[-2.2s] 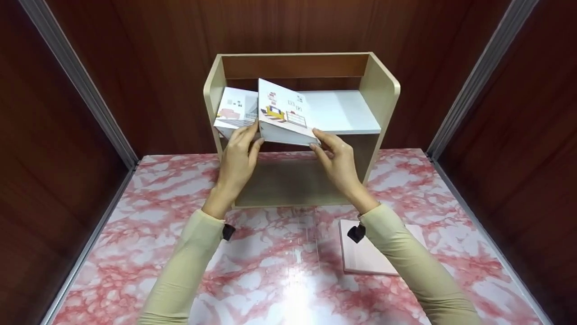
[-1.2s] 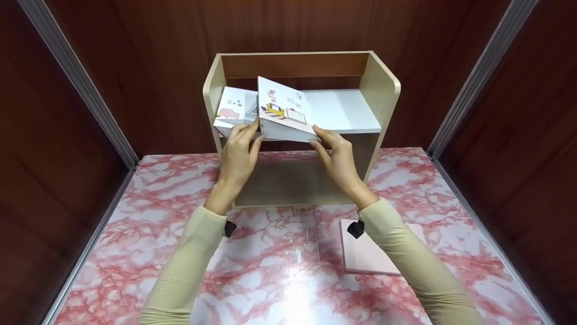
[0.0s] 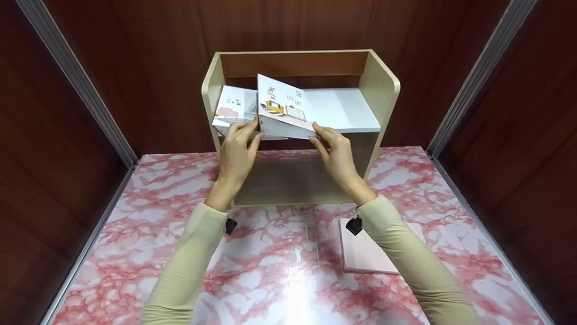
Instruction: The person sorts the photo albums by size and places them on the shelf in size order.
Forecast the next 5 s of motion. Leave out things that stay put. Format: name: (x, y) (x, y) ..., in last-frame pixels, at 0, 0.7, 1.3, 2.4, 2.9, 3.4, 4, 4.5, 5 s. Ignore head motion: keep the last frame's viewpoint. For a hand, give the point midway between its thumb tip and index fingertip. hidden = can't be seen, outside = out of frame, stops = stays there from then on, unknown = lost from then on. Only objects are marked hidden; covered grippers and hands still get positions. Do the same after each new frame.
left hand: (265, 122) (264, 120) (264, 119) (264, 128) (264, 133) (266, 142) (277, 154) (285, 159) (288, 162)
right hand: (316, 127) (316, 126) (317, 127) (325, 137) (331, 142) (337, 148) (338, 155) (342, 160) (347, 164)

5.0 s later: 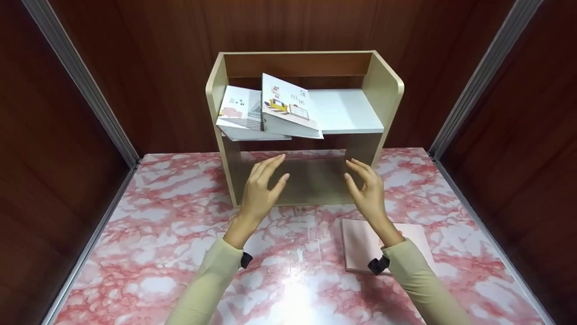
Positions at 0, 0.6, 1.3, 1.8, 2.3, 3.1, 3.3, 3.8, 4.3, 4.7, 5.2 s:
left hand: (291, 162) (293, 168) (297, 175) (299, 178) (304, 184) (309, 192) (310, 194) (312, 198) (316, 203) (319, 207) (323, 209)
right hand: (350, 165) (354, 169) (355, 174) (358, 178) (359, 183) (362, 189) (361, 190) (362, 193) (363, 197) (365, 200) (368, 203)

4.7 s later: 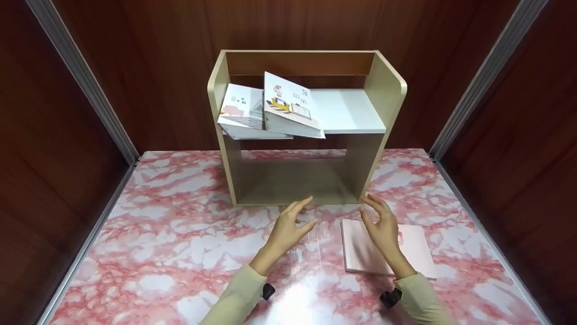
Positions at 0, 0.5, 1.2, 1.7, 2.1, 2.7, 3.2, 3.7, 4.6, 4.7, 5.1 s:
left hand: (320, 207) (323, 208) (327, 213) (327, 216) (329, 218) (331, 221) (334, 224) (337, 227) (343, 233) stops
right hand: (366, 201) (369, 204) (372, 206) (372, 207) (373, 208) (377, 210) (381, 212) (385, 215) (391, 220) stops

